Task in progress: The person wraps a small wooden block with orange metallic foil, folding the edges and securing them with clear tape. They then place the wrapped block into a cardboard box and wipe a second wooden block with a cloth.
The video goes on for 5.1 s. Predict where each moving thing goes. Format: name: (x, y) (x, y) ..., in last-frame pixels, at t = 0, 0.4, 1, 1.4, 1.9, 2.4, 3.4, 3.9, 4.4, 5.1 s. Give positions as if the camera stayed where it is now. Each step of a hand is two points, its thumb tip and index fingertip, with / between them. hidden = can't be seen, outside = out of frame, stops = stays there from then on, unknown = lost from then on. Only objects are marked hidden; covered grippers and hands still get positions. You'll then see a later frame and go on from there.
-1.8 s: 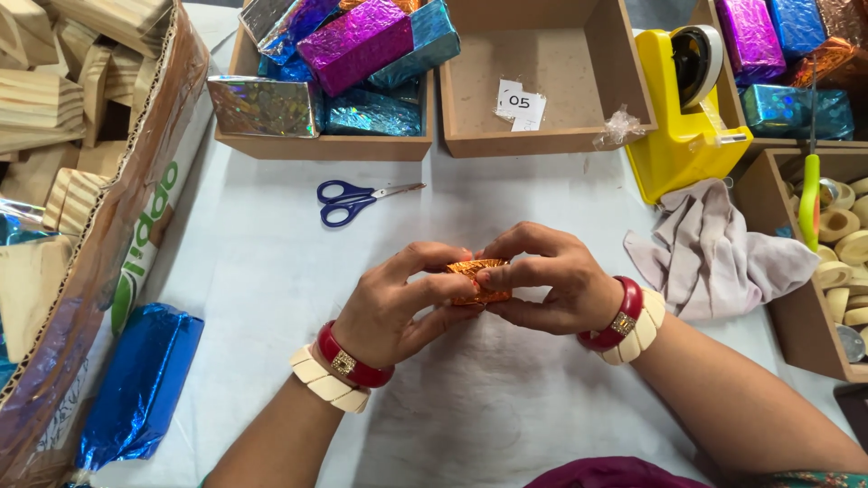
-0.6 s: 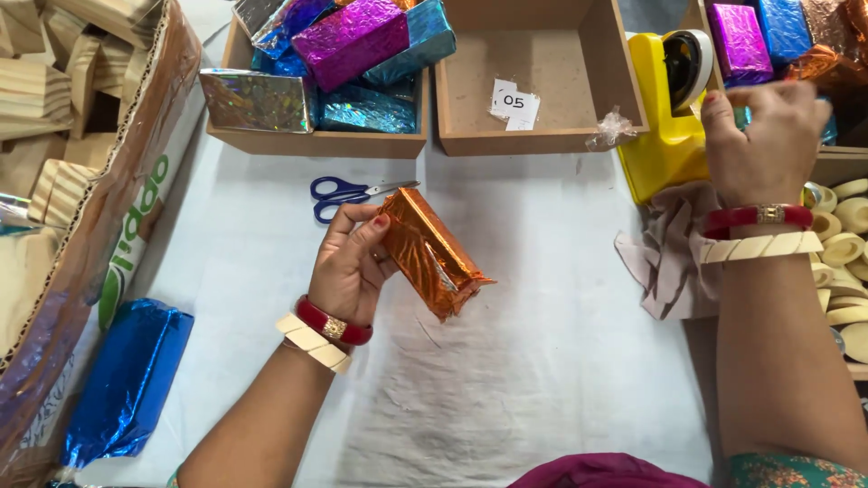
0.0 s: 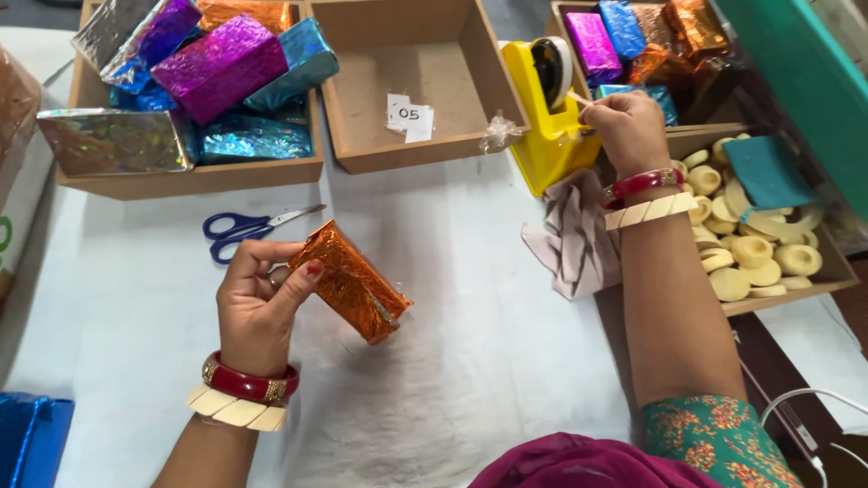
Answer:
orange foil-wrapped block: (350, 282) (345, 281) (349, 280) (344, 279) (371, 294) (369, 292) (357, 293) (371, 259) (358, 295) (371, 297)
piece of clear tape: (579, 100) (581, 114) (580, 135) (519, 190) (399, 298) hidden hidden hidden hidden hidden
left hand: (310, 265)/(300, 251) (307, 266)/(297, 251) (327, 275)/(308, 256) (358, 297)/(326, 282) (381, 323)/(369, 316) (389, 324)/(379, 323) (335, 298)/(282, 219) (321, 268)/(316, 257) (384, 308)/(343, 261) (383, 315)/(341, 268)
right hand: (591, 113)/(588, 114) (607, 121)/(598, 140) (581, 137)/(574, 158) (535, 186)/(542, 207) (411, 312)/(418, 327) (407, 296)/(439, 319) (378, 314)/(351, 260) (404, 260)/(389, 220) (393, 292)/(390, 265) (401, 321)/(400, 293)

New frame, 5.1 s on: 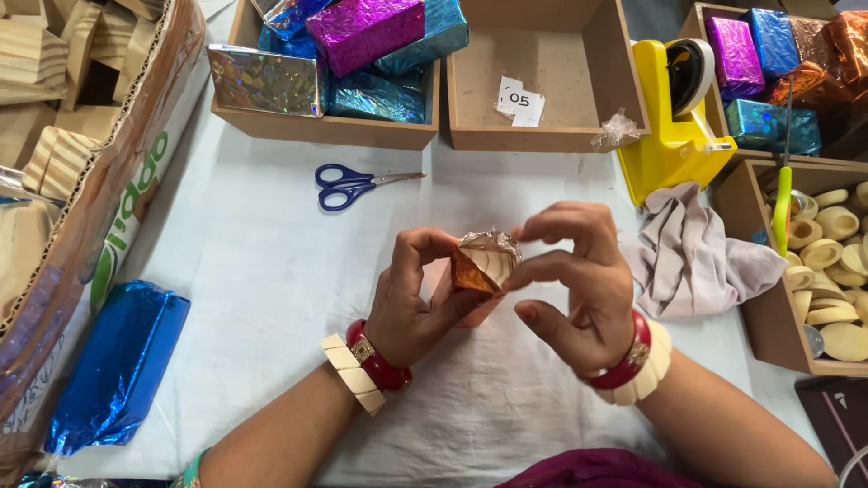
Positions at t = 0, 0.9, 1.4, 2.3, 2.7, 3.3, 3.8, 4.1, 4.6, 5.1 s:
orange foil-wrapped block: (479, 275) (481, 274) (481, 272) (480, 272) (480, 276) (474, 283) (475, 290) (481, 294) (480, 288) (488, 284)
left hand: (484, 296)/(452, 242) (479, 287)/(454, 267) (470, 275)/(447, 254) (482, 295)/(474, 280) (474, 299)/(449, 231) (481, 303)/(466, 256) (481, 300)/(463, 251) (486, 307)/(470, 253) (486, 308)/(470, 255) (460, 301)/(473, 250)
right hand: (507, 305)/(512, 278) (516, 285)/(518, 278) (528, 282)/(521, 256) (496, 298)/(505, 288) (499, 294)/(494, 226) (495, 293)/(485, 258) (531, 286)/(517, 256) (525, 287)/(502, 280) (562, 251)/(564, 234) (507, 288)/(498, 260)

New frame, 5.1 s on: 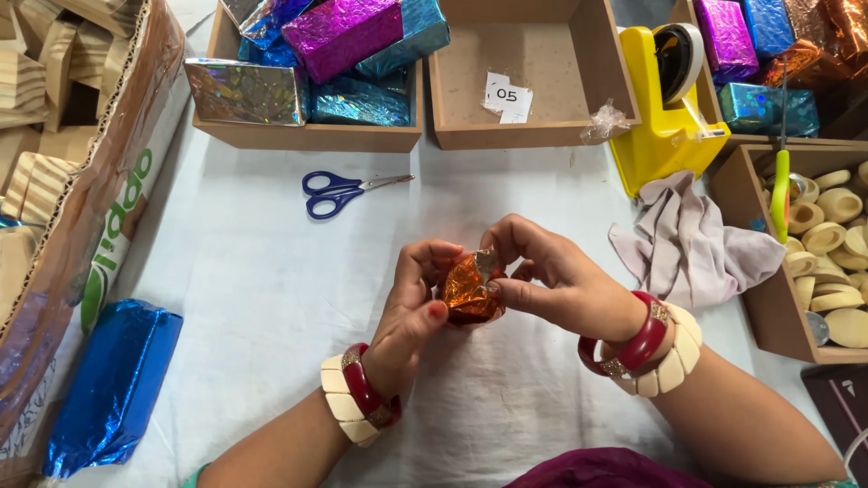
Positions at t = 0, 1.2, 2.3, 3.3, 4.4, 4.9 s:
orange foil-wrapped block: (473, 286) (474, 280) (479, 280) (471, 284) (476, 299) (480, 305)
left hand: (442, 305)/(457, 253) (480, 308)/(448, 285) (478, 302)/(457, 281) (468, 309)/(427, 251) (462, 309)/(472, 288) (463, 317)/(471, 307)
right hand: (492, 289)/(484, 261) (506, 280)/(498, 233) (529, 299)/(522, 273) (488, 300)/(484, 233) (498, 297)/(499, 280) (499, 320)/(512, 312)

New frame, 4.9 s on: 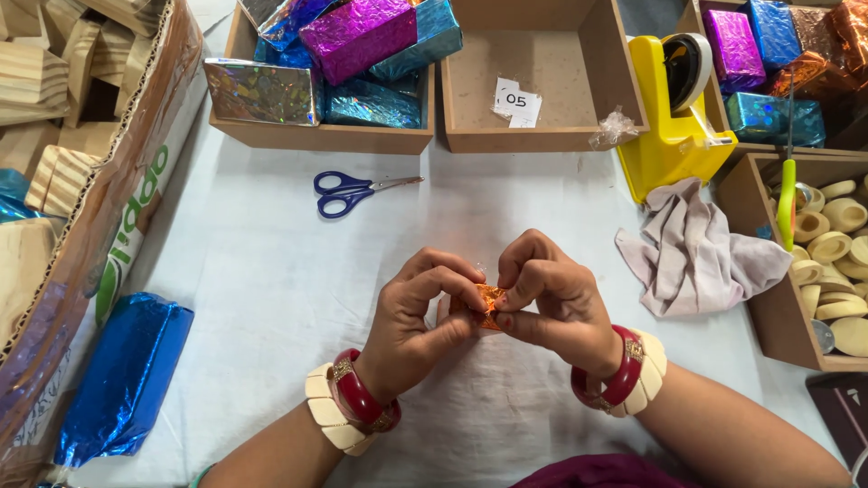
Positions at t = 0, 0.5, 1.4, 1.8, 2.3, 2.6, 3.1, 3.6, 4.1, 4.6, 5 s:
orange foil-wrapped block: (486, 306) (478, 302) (476, 302) (477, 298) (450, 278) (413, 289) (385, 285) (434, 247) (424, 250) (419, 256) (418, 255)
piece of clear tape: hidden hidden hidden hidden hidden hidden (690, 134) (684, 123) (690, 119) (679, 151) (608, 202)
left hand: (468, 318)/(476, 308) (482, 333)/(470, 301) (479, 349)/(471, 305) (488, 330)/(478, 298) (417, 254)/(407, 245) (373, 234)/(375, 236) (353, 230)/(379, 222) (411, 252)/(390, 249) (426, 263)/(402, 257) (427, 276)/(407, 269) (425, 275)/(405, 266)
right hand: (504, 322)/(517, 315) (494, 331)/(505, 312) (496, 315)/(505, 320) (500, 314)/(501, 314) (622, 156)/(643, 132) (728, 141)/(744, 125) (714, 139)/(713, 140) (704, 122)/(701, 128) (708, 130)/(705, 130) (693, 160)/(688, 161) (695, 155)/(696, 173)

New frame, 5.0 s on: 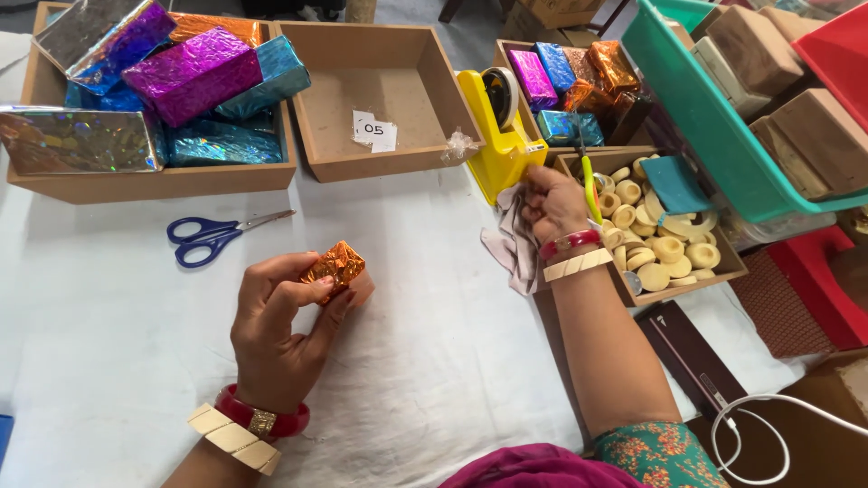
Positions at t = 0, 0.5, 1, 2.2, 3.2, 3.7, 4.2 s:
orange foil-wrapped block: (339, 274) (367, 291) (351, 294) (356, 276) (357, 271) (359, 267) (344, 271)
piece of clear tape: (490, 201) (419, 286) (397, 297) hidden hidden hidden hidden
left hand: (350, 293)/(328, 288) (383, 317)/(362, 320) (381, 317)/(371, 328) (364, 297)/(342, 285) (364, 294)/(351, 292) (366, 291)/(352, 290) (341, 280)/(331, 272)
right hand: (537, 159)/(540, 173) (432, 273)/(427, 275) (404, 299)/(416, 303) (567, 125)/(567, 124) (551, 135)/(552, 146) (547, 149)/(545, 156) (546, 156)/(545, 160)

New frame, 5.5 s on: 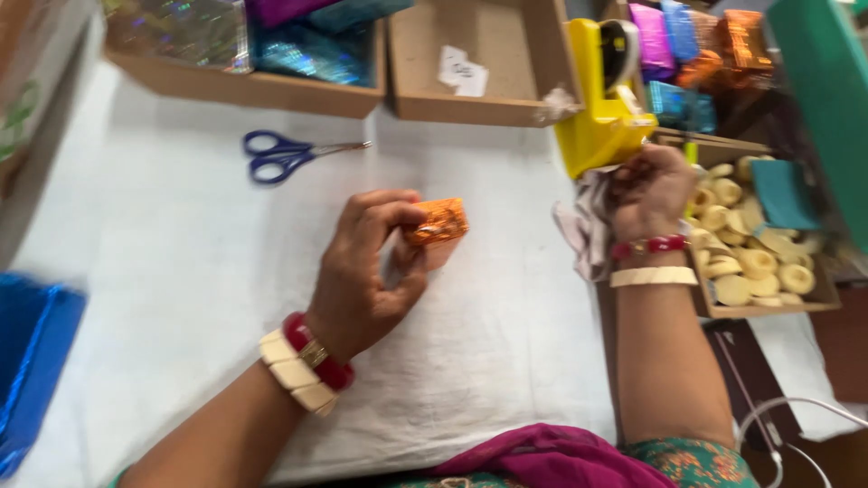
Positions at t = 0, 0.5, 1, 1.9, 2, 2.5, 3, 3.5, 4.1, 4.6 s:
orange foil-wrapped block: (435, 228) (436, 214) (450, 231) (422, 233) (422, 232) (423, 228) (433, 227) (420, 209) (444, 232) (447, 227)
piece of clear tape: hidden hidden (482, 246) (466, 261) (466, 259) (463, 256) (460, 253) hidden hidden hidden
left hand: (416, 250)/(415, 216) (436, 248)/(430, 225) (451, 268)/(452, 260) (463, 278)/(458, 273) (463, 278)/(458, 273) (451, 267)/(461, 252) (448, 261)/(456, 244) (425, 246)/(422, 221) (454, 262)/(436, 254) (437, 254)/(440, 227)
right hand: (651, 145)/(652, 154) (621, 158)/(632, 167) (501, 236)/(500, 244) (473, 257)/(481, 265) (473, 257)/(486, 266) (471, 254)/(490, 266) (471, 245)/(480, 260) (490, 245)/(483, 249) (465, 273)/(483, 275) (466, 271)/(469, 268)

